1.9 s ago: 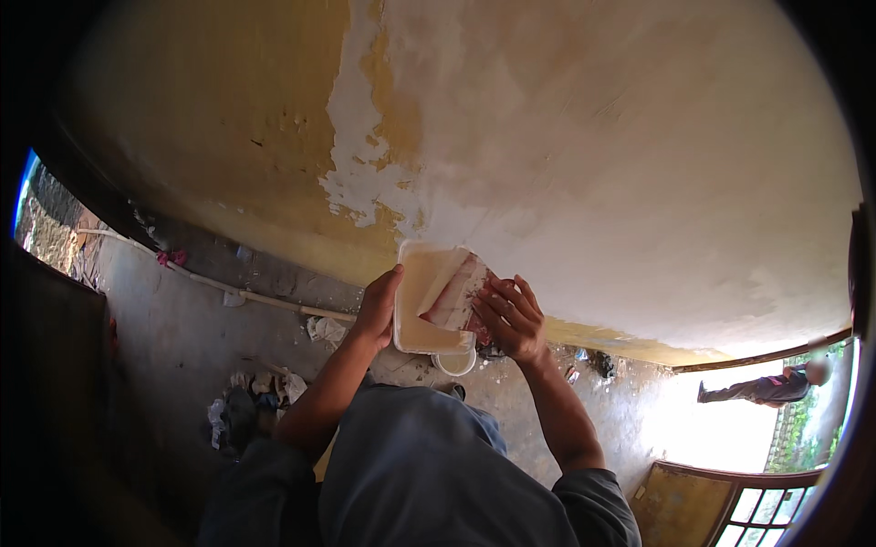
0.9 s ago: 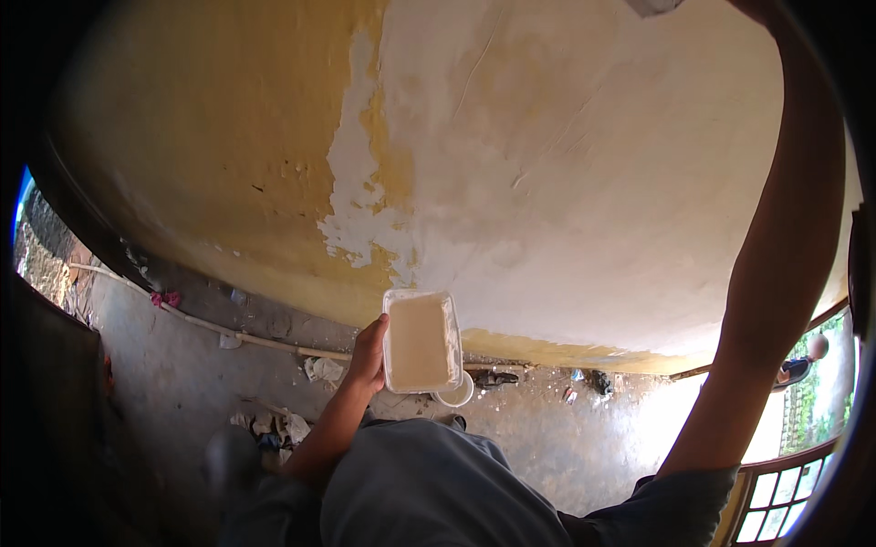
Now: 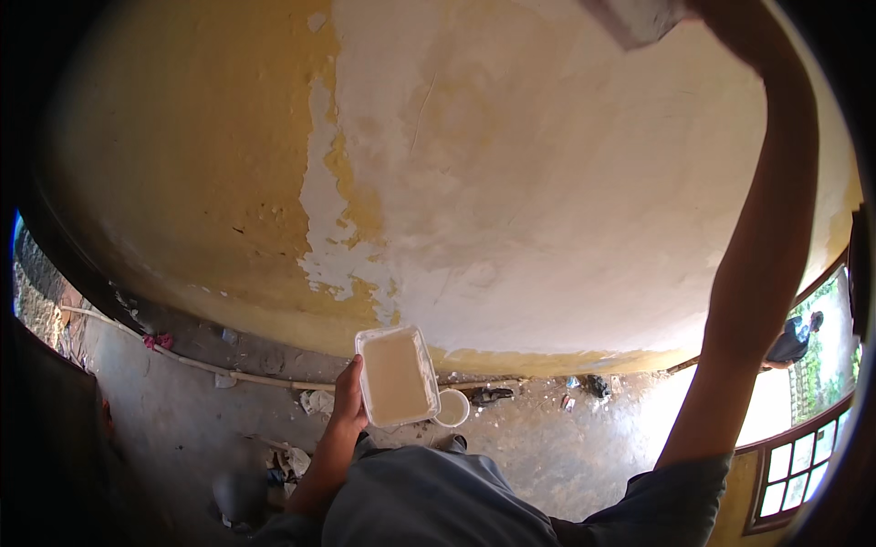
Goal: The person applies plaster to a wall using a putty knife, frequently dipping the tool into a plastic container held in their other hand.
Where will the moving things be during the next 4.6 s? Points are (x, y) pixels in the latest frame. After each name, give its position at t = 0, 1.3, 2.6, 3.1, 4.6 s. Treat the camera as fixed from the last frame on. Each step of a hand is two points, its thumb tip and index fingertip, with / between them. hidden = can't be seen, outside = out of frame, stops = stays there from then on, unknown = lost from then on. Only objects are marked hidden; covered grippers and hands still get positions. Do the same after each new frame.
wide red putty knife: (638, 19) (482, 228) (569, 177) (623, 145) (666, 227)
right hand: (643, 1)/outside (504, 232)/(494, 216) (583, 193)/(586, 183) (631, 154)/(640, 138) (671, 231)/(677, 238)

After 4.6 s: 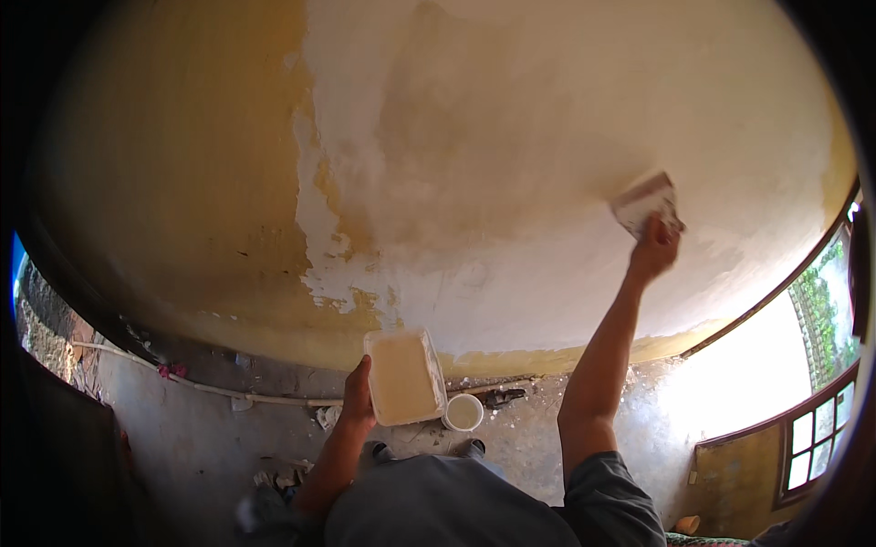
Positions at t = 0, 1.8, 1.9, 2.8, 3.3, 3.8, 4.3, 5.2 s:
rectangular plastic plaster container: (404, 376) (424, 375) (423, 374) (408, 351) (381, 381) (379, 380) stops
wide red putty knife: (647, 206) (438, 367) (438, 366) (395, 241) (353, 56) (374, 179) (385, 180) (404, 182)
left hand: (367, 357)/(388, 353) (391, 350)/(410, 352) (389, 350)/(409, 351) (364, 332)/(387, 328) (339, 367)/(363, 361) (338, 366)/(360, 360) stops
right hand: (653, 209)/(660, 216) (465, 368)/(456, 360) (466, 367)/(457, 359) (426, 270)/(403, 253) (391, 26)/(392, 12) (410, 174)/(403, 168) outside (432, 171)/(418, 164)

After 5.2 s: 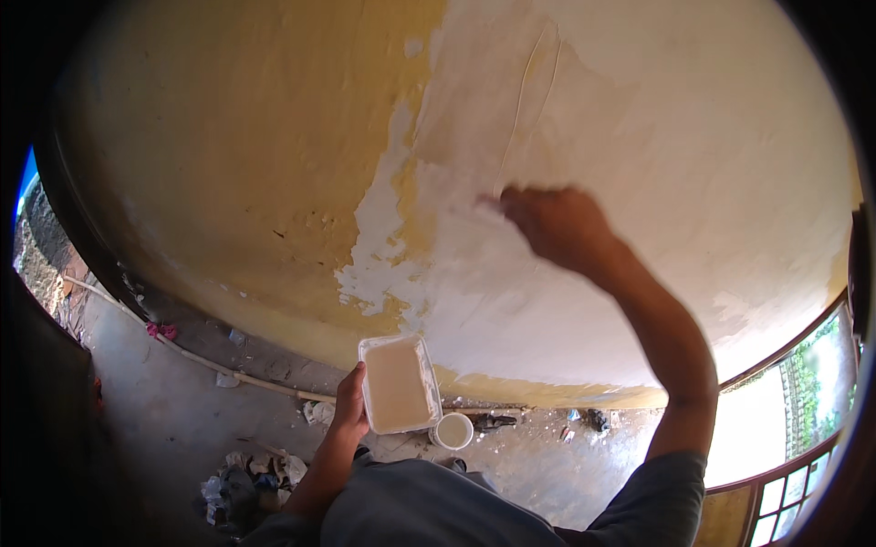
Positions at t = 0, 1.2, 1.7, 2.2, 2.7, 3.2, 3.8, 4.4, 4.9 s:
rectangular plastic plaster container: (400, 384) (380, 376) (395, 380) (394, 381) (399, 382) (389, 373) (397, 372) (389, 372) (382, 371)
wide red putty knife: (491, 205) (613, 131) (611, 147) (507, 73) (484, 38) (413, 66) (694, 244) (663, 304) (534, 253)
left hand: (361, 363)/(382, 361) (347, 349)/(372, 351) (361, 353)/(382, 355) (359, 361)/(378, 360) (357, 370)/(374, 367) (359, 352)/(377, 353) (363, 347)/(382, 346) (357, 346)/(378, 345) (355, 345)/(374, 345)
right hand: (523, 202)/(508, 191) (638, 147)/(637, 150) (612, 158)/(616, 162) (543, 81)/(533, 69) (479, 26)/(483, 13) (453, 62)/(473, 69) (683, 245)/(687, 241) (660, 305)/(660, 301) (557, 270)/(562, 264)

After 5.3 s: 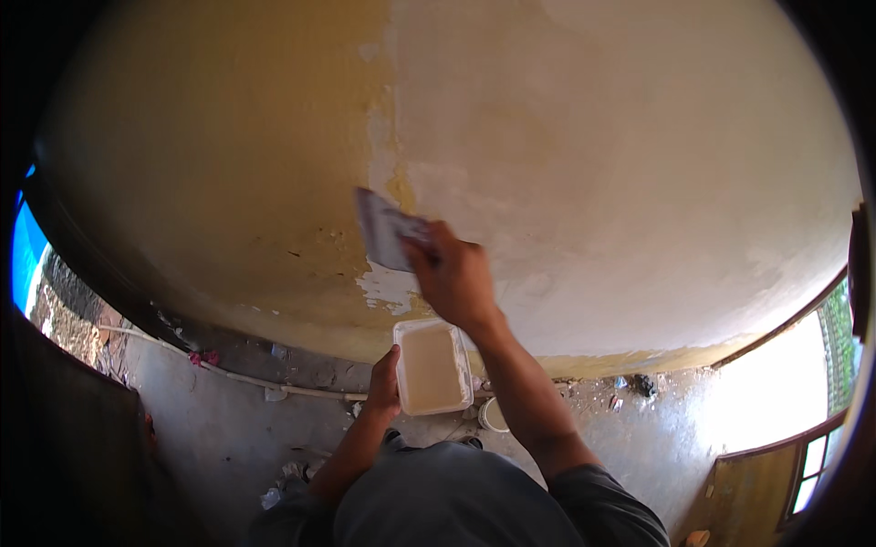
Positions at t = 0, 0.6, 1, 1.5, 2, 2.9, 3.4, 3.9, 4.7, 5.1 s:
rectangular plastic plaster container: (433, 366) (444, 359) (458, 355) (459, 353) (437, 346) (406, 367) (410, 375) (404, 378) (416, 375) (417, 383)
wide red putty knife: (390, 232) (594, 304) (473, 351) (463, 354) (463, 333) (447, 239) (439, 230) (441, 153) (467, 256) (434, 265)
left hand: (393, 347)/(414, 344) (411, 335)/(433, 336) (432, 323)/(453, 330) (431, 324)/(448, 331) (405, 316)/(427, 319) (366, 351)/(389, 348) (372, 356)/(397, 353) (368, 358)/(393, 355) (377, 354)/(401, 351) (383, 356)/(409, 354)
right hand: (421, 245)/(436, 238) (602, 326)/(604, 307) (503, 356)/(491, 335) (486, 360)/(475, 341) (491, 344)/(485, 332) (473, 250)/(455, 234) (471, 228)/(457, 216) (485, 141)/(452, 130) (495, 260)/(486, 240) unknown

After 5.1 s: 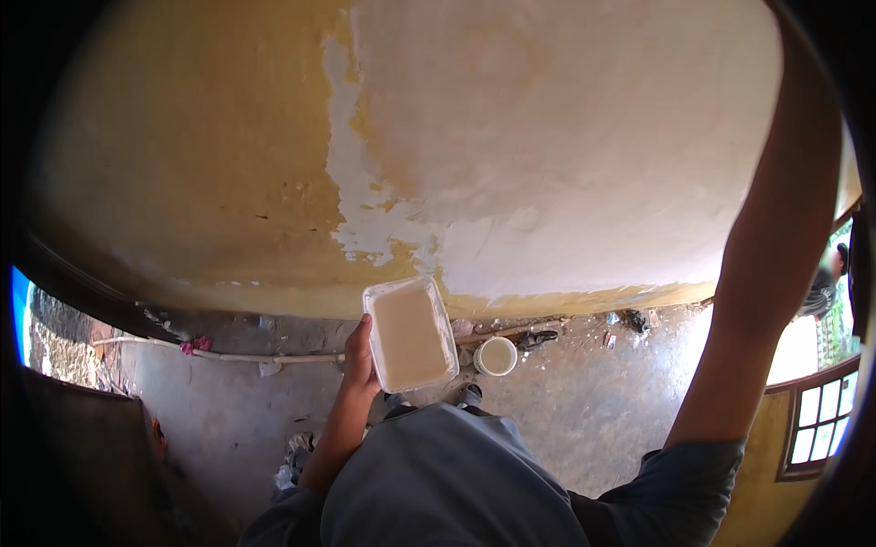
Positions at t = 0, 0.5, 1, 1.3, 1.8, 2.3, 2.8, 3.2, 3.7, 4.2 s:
rectangular plastic plaster container: (409, 339) (393, 343) (391, 338) (397, 339) (396, 339) (408, 345) (402, 344) (402, 343) (402, 335) (409, 330)
wide red putty knife: (415, 209) (377, 225) (569, 232) (368, 173) (400, 268) (528, 221) (543, 160) (415, 103) (397, 61) (413, 21)
left hand: (370, 314)/(397, 309) (348, 328)/(372, 320) (345, 321)/(370, 314) (350, 322)/(376, 315) (353, 319)/(377, 314) (366, 323)/(391, 316) (359, 321)/(388, 315) (359, 316)/(402, 308) (363, 311)/(401, 305) (367, 310)/(390, 302)

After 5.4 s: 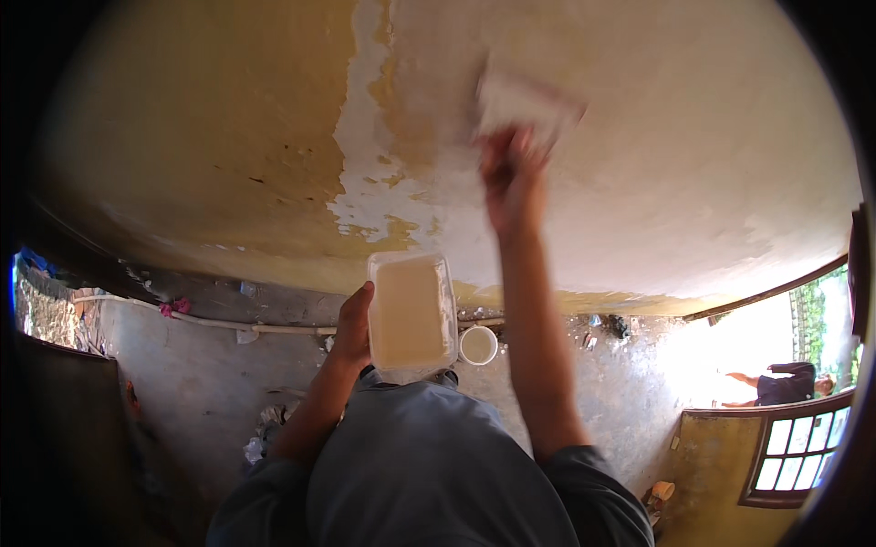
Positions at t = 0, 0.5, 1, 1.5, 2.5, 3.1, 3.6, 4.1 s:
rectangular plastic plaster container: (412, 315) (397, 310) (385, 317) (396, 312) (436, 298) (436, 289) (426, 302) (427, 316)
wide red putty knife: (526, 109) (541, 38) (465, 114) (439, 267) (444, 299) (494, 272) (592, 132) (540, 218)
left hand: (371, 283)/(403, 281) (356, 278)/(394, 276) (341, 290)/(370, 284) (357, 290)/(382, 286) (399, 271)/(420, 272) (397, 261)/(419, 259) (387, 275)/(409, 271) (390, 289)/(411, 284)
right hand: (526, 135)/(510, 136) (537, 80)/(520, 78) (459, 151)/(449, 160) (469, 286)/(456, 269) (471, 314)/(456, 297) (515, 295)/(511, 281) (629, 133)/(623, 125) (557, 228)/(558, 224)

